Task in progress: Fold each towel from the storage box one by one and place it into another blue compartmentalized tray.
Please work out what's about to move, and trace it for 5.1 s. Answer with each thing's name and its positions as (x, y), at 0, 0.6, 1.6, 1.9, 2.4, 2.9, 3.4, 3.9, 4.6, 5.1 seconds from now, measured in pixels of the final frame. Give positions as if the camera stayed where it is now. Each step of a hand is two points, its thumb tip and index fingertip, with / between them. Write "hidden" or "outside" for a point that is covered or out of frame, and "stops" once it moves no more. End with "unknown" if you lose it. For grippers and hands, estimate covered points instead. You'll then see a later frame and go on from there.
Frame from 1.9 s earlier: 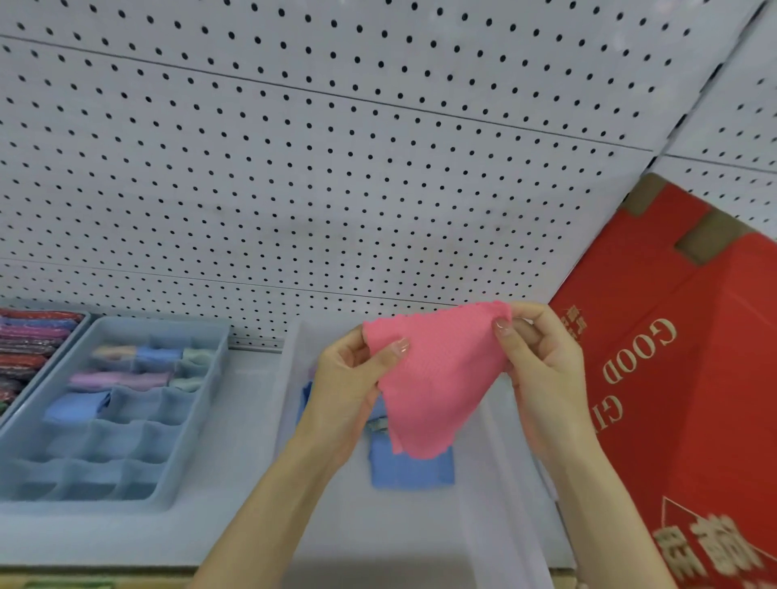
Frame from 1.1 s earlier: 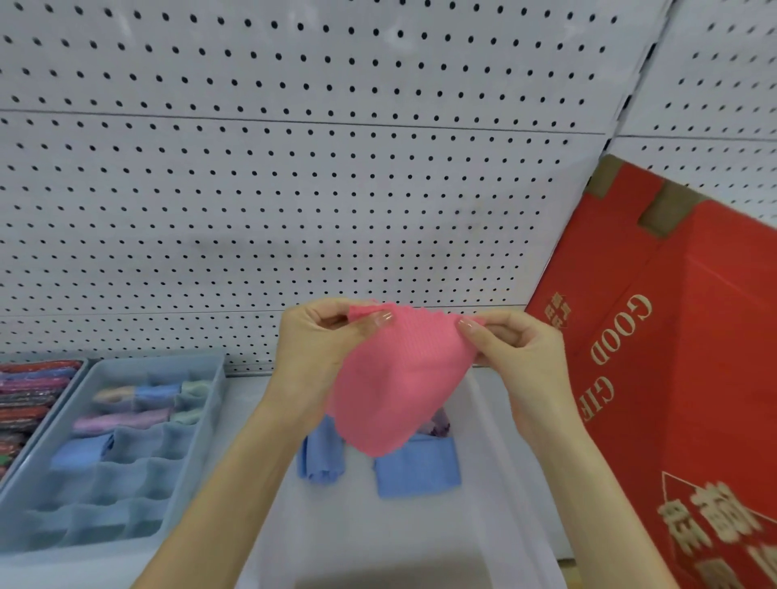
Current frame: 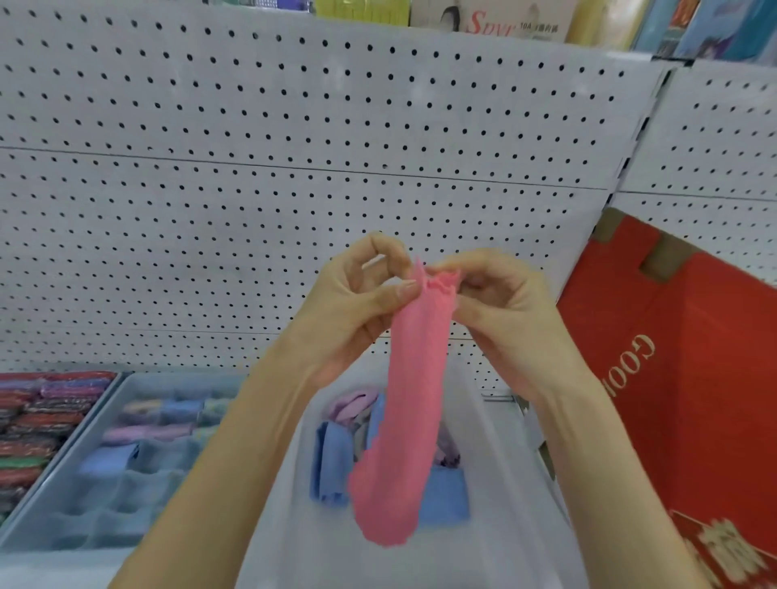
pink towel: (410, 407) (407, 363) (385, 346) (392, 356) (406, 421) (412, 417) (412, 434) (399, 461) (289, 494) (124, 493)
left hand: (438, 295)/(411, 270) (396, 294)/(443, 302) (388, 314)/(420, 304) (380, 278)/(430, 275) (395, 377)/(403, 376) (398, 379)/(411, 362) (417, 415)/(406, 402) (395, 431)/(391, 431) (266, 486)/(277, 480) (113, 525)/(123, 466)
right hand: (439, 303)/(430, 272) (423, 279)/(429, 280) (408, 367)/(398, 395) (397, 375)/(401, 381) (425, 383)/(447, 389) (424, 401)/(427, 367) (421, 384)/(420, 386) (402, 467)/(395, 447) (317, 492)/(295, 479) (131, 514)/(133, 465)

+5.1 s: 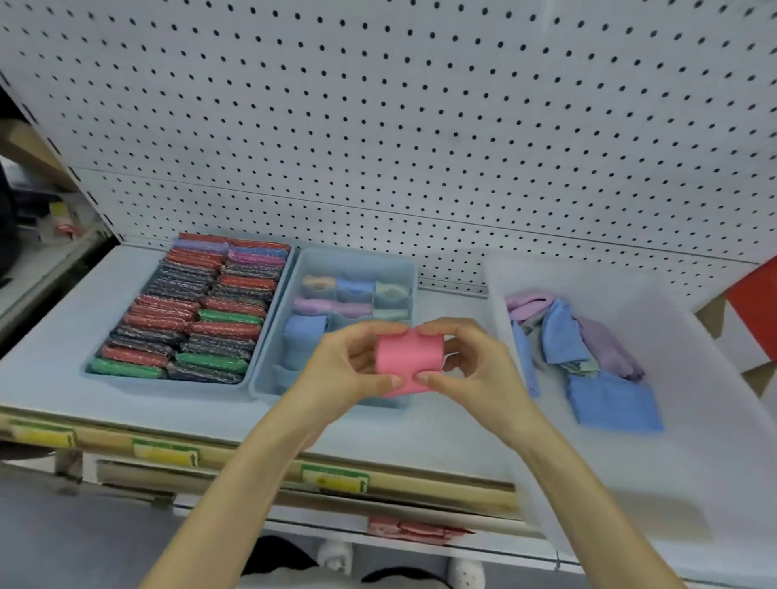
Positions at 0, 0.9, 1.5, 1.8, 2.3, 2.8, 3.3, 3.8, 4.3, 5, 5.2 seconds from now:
pink towel: (409, 359) (335, 321) (335, 321) (320, 316) (312, 321) (308, 373) (311, 356) (304, 390) (351, 314) (340, 332) (341, 332)
left hand: (401, 386)/(406, 333) (316, 293)/(336, 314) (322, 313)/(336, 316) (310, 309)/(320, 302) (297, 331)/(308, 324) (291, 332)/(303, 347) (304, 365)/(303, 350) (308, 378)/(296, 377) (282, 351)/(285, 351) (271, 354)/(284, 370) (270, 352)/(284, 368)
right hand: (414, 379)/(419, 334) (327, 318)/(330, 298) (342, 285)/(331, 289) (314, 301)/(305, 294) (306, 340)/(301, 325) (322, 337)/(309, 347) (313, 355)/(315, 353) (297, 393)/(295, 368) (356, 314)/(356, 311) (346, 326)/(344, 320) (349, 329)/(342, 329)

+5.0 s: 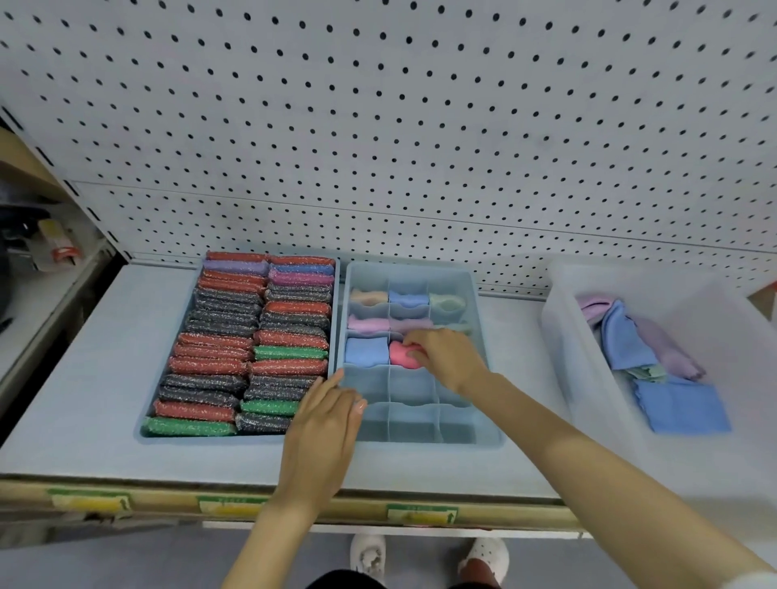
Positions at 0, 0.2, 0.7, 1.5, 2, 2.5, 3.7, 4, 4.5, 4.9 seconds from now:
blue towel: (682, 407) (682, 407) (682, 407) (684, 419) outside outside outside outside outside outside
left hand: (355, 399)/(361, 409) (356, 398)/(362, 407) (597, 396)/(589, 385) (707, 395)/(656, 391) outside outside outside outside outside outside
right hand: (411, 349)/(404, 340) (416, 352)/(404, 351) (649, 350)/(638, 343) (692, 403)/(699, 397) outside outside outside outside outside outside

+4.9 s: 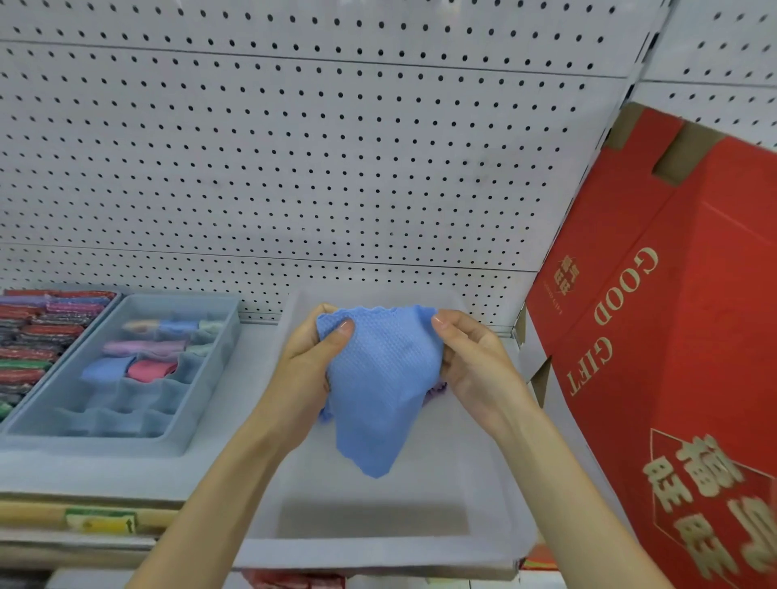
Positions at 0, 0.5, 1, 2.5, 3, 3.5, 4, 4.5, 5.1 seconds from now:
blue towel: (380, 383) (371, 383) (403, 354) (369, 345) (387, 329) (383, 314) (365, 293) (382, 307) (380, 314)
left hand: (353, 321)/(347, 337) (337, 324)/(339, 340) (388, 342)/(385, 321) (351, 270)/(334, 279) (356, 282)/(359, 279) (369, 243)/(372, 250) (388, 223)/(376, 218) (382, 224)/(404, 235) (386, 266)/(396, 266)
right hand: (426, 319)/(425, 325) (419, 313)/(414, 328) (423, 290)/(424, 296) (426, 315)/(416, 290) (437, 278)/(439, 278) (421, 281)/(414, 273) (382, 244)/(391, 223) (381, 234)/(396, 231) (386, 268)/(379, 272)

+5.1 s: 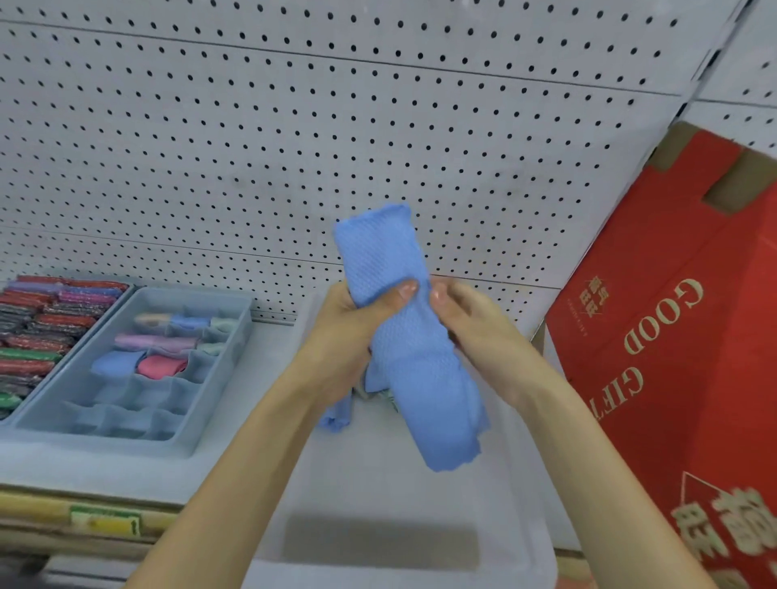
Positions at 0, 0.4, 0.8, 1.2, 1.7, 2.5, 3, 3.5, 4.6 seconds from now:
blue towel: (409, 338) (375, 315) (393, 374) (387, 397) (397, 341) (390, 350) (370, 378) (255, 356) (189, 366)
left hand: (420, 289)/(430, 289) (391, 272)/(403, 273) (391, 326)/(400, 335) (376, 367)/(388, 350) (402, 329)/(404, 319) (384, 336)/(380, 314) (326, 365)/(354, 366) (252, 383)/(254, 329) (39, 387)/(71, 393)
right hand: (418, 290)/(409, 291) (373, 356)/(371, 357) (399, 357)/(392, 371) (402, 363)/(389, 352) (421, 338)/(416, 326) (398, 354)/(386, 351) (400, 365)/(375, 371) (255, 376)/(254, 329) (209, 386)/(200, 367)

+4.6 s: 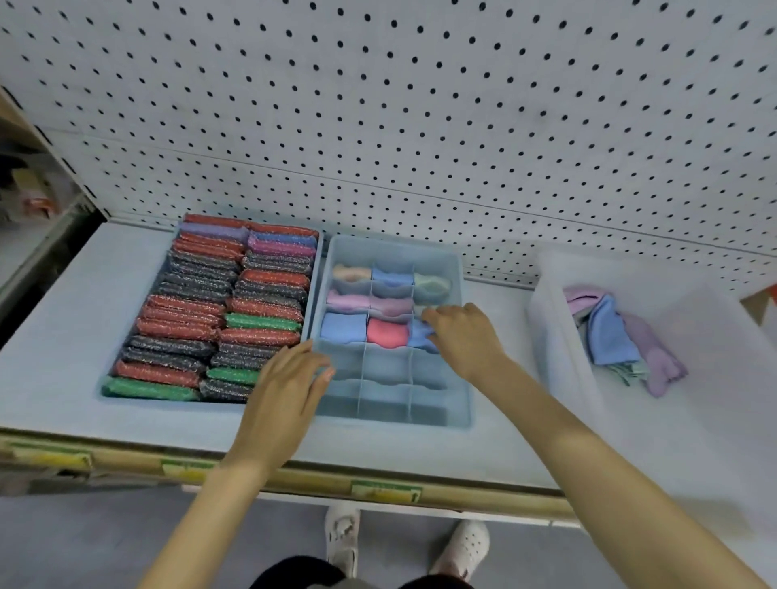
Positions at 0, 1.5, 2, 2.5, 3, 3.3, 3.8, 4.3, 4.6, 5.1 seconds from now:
blue towel: (421, 334) (440, 341) (445, 338) (542, 293) (717, 346) (770, 401) outside outside outside outside
left hand: (328, 371)/(331, 369) (432, 337)/(430, 334) (434, 336)/(426, 333) (557, 288)/(551, 274) (696, 316)/(708, 313) (711, 349)/(744, 352) outside (768, 335)/outside outside outside
right hand: (449, 358)/(438, 337) (502, 333)/(493, 332) (460, 353)/(455, 337) (560, 298)/(554, 301) (732, 359)/(753, 349) outside outside outside outside outside

